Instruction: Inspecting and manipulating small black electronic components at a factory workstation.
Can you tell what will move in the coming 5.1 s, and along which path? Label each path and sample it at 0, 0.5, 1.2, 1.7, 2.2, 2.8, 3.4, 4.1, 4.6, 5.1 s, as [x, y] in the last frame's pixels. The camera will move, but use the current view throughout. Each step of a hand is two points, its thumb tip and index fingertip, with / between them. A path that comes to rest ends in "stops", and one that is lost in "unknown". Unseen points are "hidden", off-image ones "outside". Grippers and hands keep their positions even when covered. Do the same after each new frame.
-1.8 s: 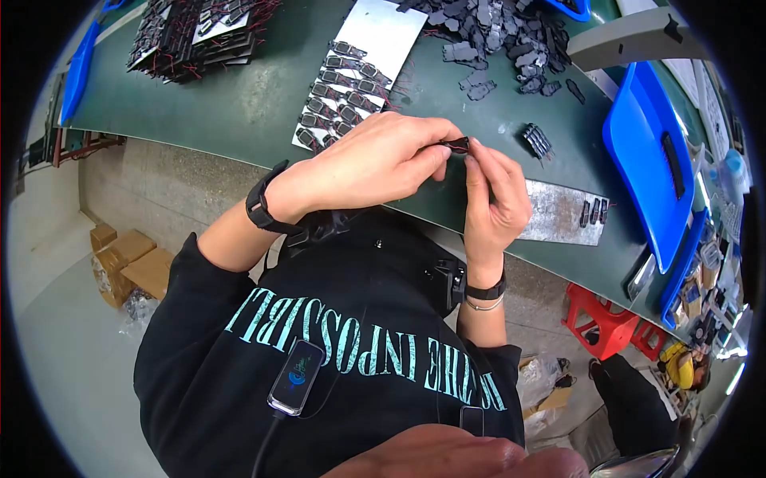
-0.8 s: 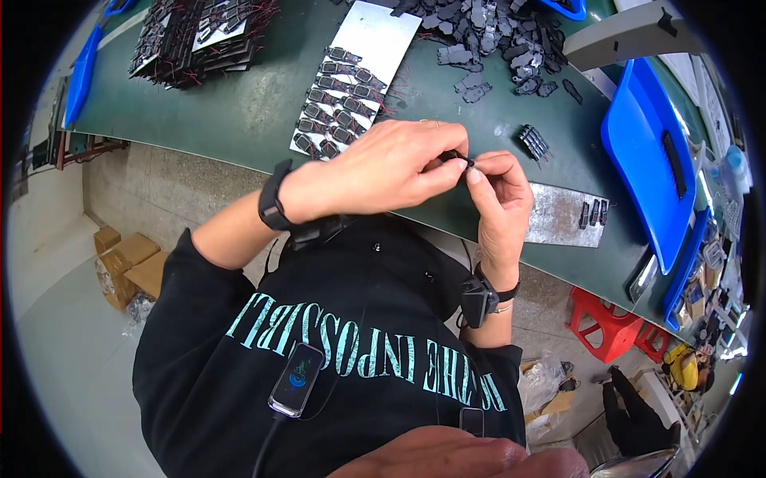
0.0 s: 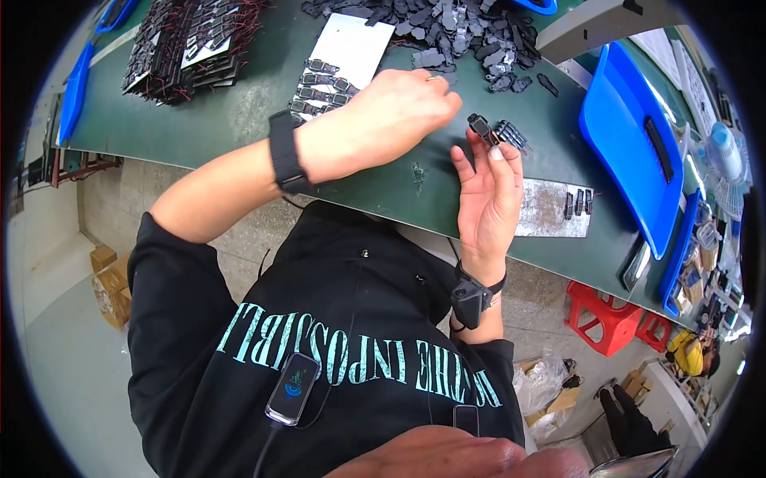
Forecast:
small black speaker module with red wires: [482, 129] [458, 127] [434, 150] [431, 155] [441, 162] [428, 166] [427, 175] [438, 169] [512, 158] hidden
flat black plastic cover: hidden hidden [431, 147] [428, 152] [441, 160] [426, 164] [426, 173] [438, 167] [512, 158] hidden
left hand: [425, 117]/[436, 106] [408, 155]/[432, 135] [417, 150]/[436, 132] [419, 159]/[434, 139] [418, 162]/[436, 145] [410, 171]/[415, 155] [412, 179]/[411, 172] [422, 171]/[435, 169] [426, 182]/[422, 168] [315, 73]/[321, 53]
right hand: [496, 153]/[495, 142] [477, 151]/[469, 137] [454, 157]/[451, 151] [445, 161]/[447, 159] [435, 167]/[441, 160] [434, 175]/[440, 164] [431, 179]/[434, 170] [432, 172]/[435, 151] [505, 166]/[515, 161] [477, 164]/[483, 158]

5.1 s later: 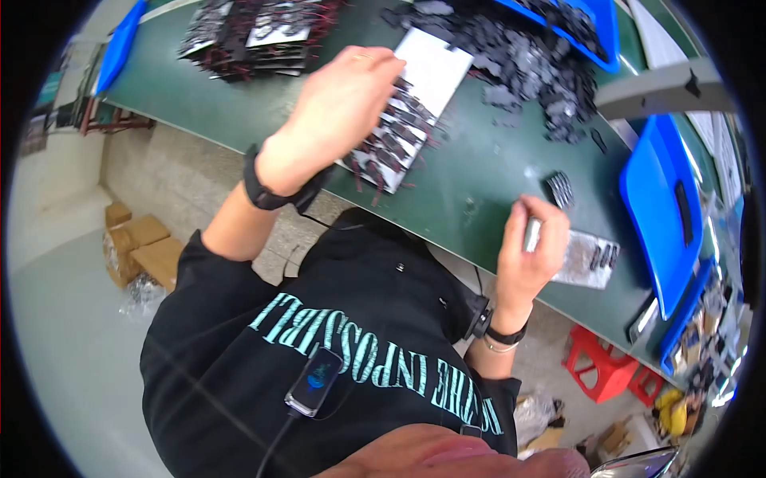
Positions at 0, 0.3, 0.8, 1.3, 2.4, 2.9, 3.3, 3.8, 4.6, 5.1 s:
small black speaker module with red wires: [398, 81] [400, 82] [476, 169] [473, 185] [501, 182] [510, 181] [525, 181] [512, 173] [489, 185] [486, 190]
flat black plastic cover: [507, 121] [507, 121] [507, 121] [507, 121] hidden hidden [502, 170] [497, 175] [490, 183] [488, 189]
left hand: [386, 86]/[395, 67] [388, 91]/[398, 73] [467, 175]/[478, 170] [472, 188]/[473, 183] [504, 124]/[498, 110] [500, 125]/[513, 116] [495, 163]/[513, 150] [459, 187]/[485, 169] [470, 189]/[488, 169] [466, 194]/[486, 173]
right hand: [523, 205]/[530, 201] [485, 195]/[489, 187] [486, 193]/[498, 171] [491, 190]/[498, 191] [517, 196]/[518, 191] [525, 197]/[523, 190] [538, 195]/[531, 180] [523, 190]/[510, 174] [501, 188]/[498, 188] [495, 195]/[498, 191]

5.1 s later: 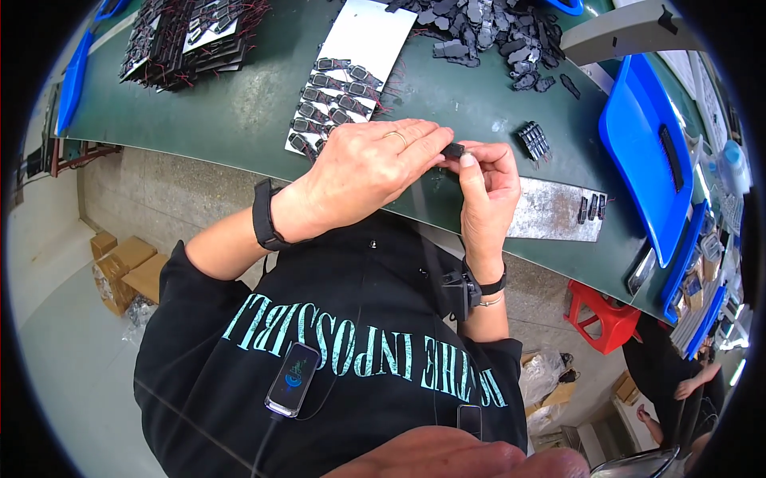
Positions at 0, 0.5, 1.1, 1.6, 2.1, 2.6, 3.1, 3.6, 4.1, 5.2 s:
small black speaker module with red wires: [452, 152] [448, 159] [455, 168] [454, 176] [459, 183] [528, 155] hidden hidden hidden hidden
small black speaker module with red wires: [332, 63] [332, 63] [332, 63] [332, 63] [332, 63] [332, 63] [332, 63] [332, 63] hidden [435, 132]
flat black plastic cover: [452, 151] [446, 157] [454, 167] [454, 175] [460, 183] [529, 155] hidden hidden hidden hidden
left hand: [431, 159]/[448, 133] [422, 166]/[422, 144] [429, 180]/[427, 165] [435, 188]/[436, 176] [432, 186]/[439, 168] [428, 176]/[438, 156] [419, 159]/[420, 146] [407, 142]/[408, 129] [334, 72]/[341, 59] [427, 130]/[435, 117]
right hand: [463, 156]/[466, 151] [453, 173]/[482, 147] [452, 176]/[461, 162] [446, 182]/[455, 170] [464, 187]/[475, 179] [521, 163]/[533, 159] [512, 146]/[544, 123] [509, 139]/[534, 118] [510, 144]/[526, 120] [453, 144]/[455, 142]

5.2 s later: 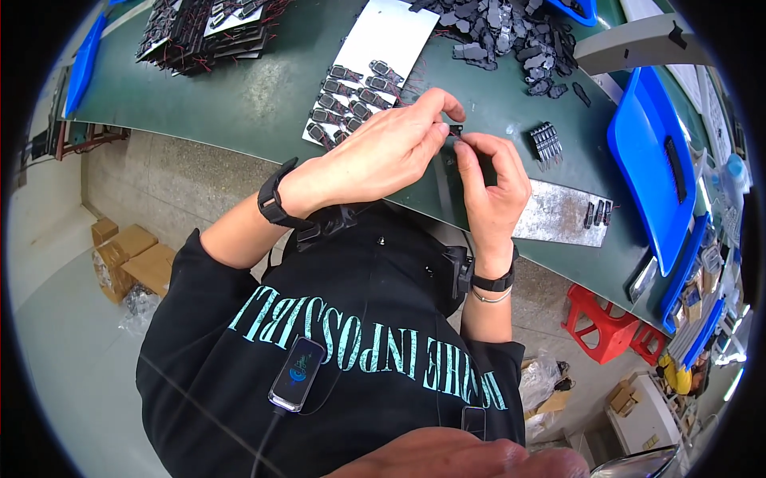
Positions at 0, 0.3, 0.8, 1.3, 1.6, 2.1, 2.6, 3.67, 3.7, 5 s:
small black speaker module with red wires: [452, 130] [453, 140] [446, 139] [459, 145] [474, 141] [487, 129] [500, 123] [469, 143] [470, 143] [461, 163]
flat black plastic cover: [469, 51] [469, 51] [469, 51] [469, 51] [469, 51] [466, 85] [462, 123] [471, 141] [472, 140] [461, 162]
left hand: [445, 127]/[452, 116] [443, 137]/[445, 130] [447, 147]/[440, 135] [455, 153]/[446, 137] [471, 121]/[463, 108] [472, 65]/[467, 51] [458, 140]/[460, 125] [445, 144]/[470, 122] [445, 145]/[470, 122] [443, 169]/[439, 156]
right hand: [469, 144]/[471, 142] [465, 146]/[470, 146] [461, 150]/[466, 148] [468, 155]/[471, 149] [484, 153]/[485, 149] [510, 147]/[505, 139] [513, 146]/[503, 132] [485, 148]/[481, 146] [485, 148]/[481, 146] [465, 166]/[502, 136]

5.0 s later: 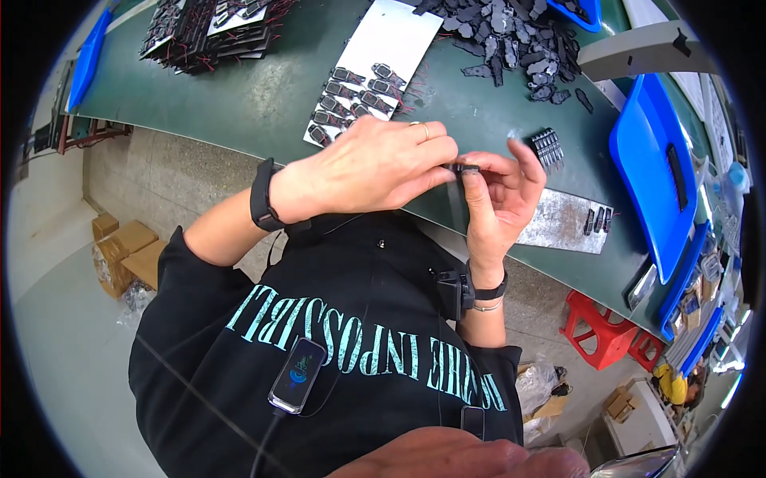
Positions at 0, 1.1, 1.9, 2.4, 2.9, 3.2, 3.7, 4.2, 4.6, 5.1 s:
small black speaker module with red wires: [462, 168] [450, 162] [482, 173] [545, 160] hidden hidden hidden hidden hidden hidden
small black speaker module with red wires: [388, 74] [388, 74] [388, 74] [413, 95] [438, 117] [453, 131] [441, 150] [445, 151] [441, 147] [452, 149]
flat black plastic cover: [462, 167] [452, 162] [484, 173] [546, 160] hidden hidden hidden hidden hidden hidden
left hand: [443, 174]/[440, 161] [442, 152]/[439, 145] [449, 176]/[459, 155] [407, 117]/[414, 100] [388, 86]/[392, 67] [438, 128]/[438, 113] [434, 148]/[442, 147] [436, 151]/[438, 143] [441, 152]/[437, 142] [447, 158]/[440, 140]
right hand: [466, 171]/[503, 142] [437, 165]/[448, 159] [492, 182]/[500, 174] [537, 165]/[551, 159] [471, 153]/[478, 139] [463, 149]/[477, 126] [481, 149]/[483, 139] [461, 154]/[466, 151] [457, 157]/[465, 155] [460, 160]/[465, 156]

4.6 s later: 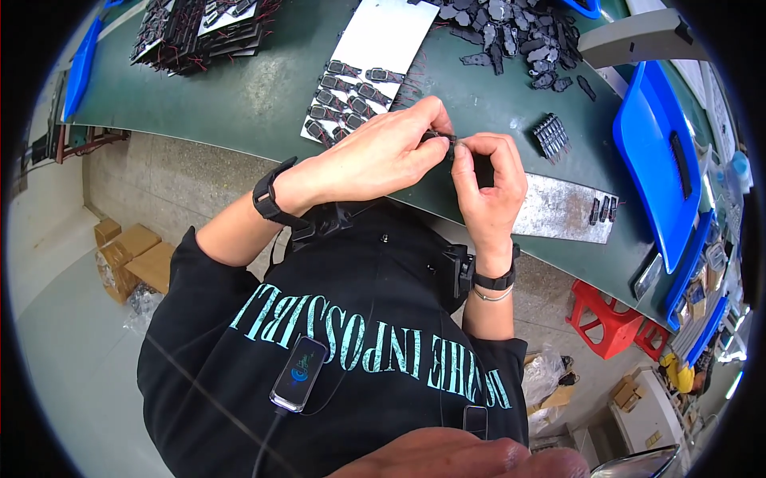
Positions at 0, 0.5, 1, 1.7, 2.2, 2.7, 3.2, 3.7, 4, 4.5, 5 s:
small black speaker module with red wires: [442, 137] [453, 140] [492, 128] [509, 123] [511, 117] [475, 124] [470, 136] [468, 139] [476, 139] [458, 150] [454, 156]
flat black plastic cover: [475, 59] [475, 59] [475, 70] [475, 89] [472, 103] [468, 117] [470, 133] [469, 137] [477, 138] [458, 147] [453, 153]
left hand: [441, 143]/[437, 133] [448, 149]/[440, 131] [479, 70]/[464, 58] [460, 105]/[467, 94] [443, 136]/[466, 110] [438, 125]/[466, 96] [447, 139]/[468, 115] [444, 144]/[465, 120] [445, 143]/[462, 120] [438, 160]/[435, 145] [429, 158]/[430, 144]
right hand: [458, 147]/[466, 145] [462, 151]/[467, 147] [506, 145]/[505, 139] [527, 149]/[522, 139] [525, 138]/[508, 118] [495, 134]/[489, 131] [480, 140]/[480, 137] [475, 144]/[479, 139] [466, 147]/[489, 131] [465, 161]/[495, 145] [459, 164]/[489, 144]

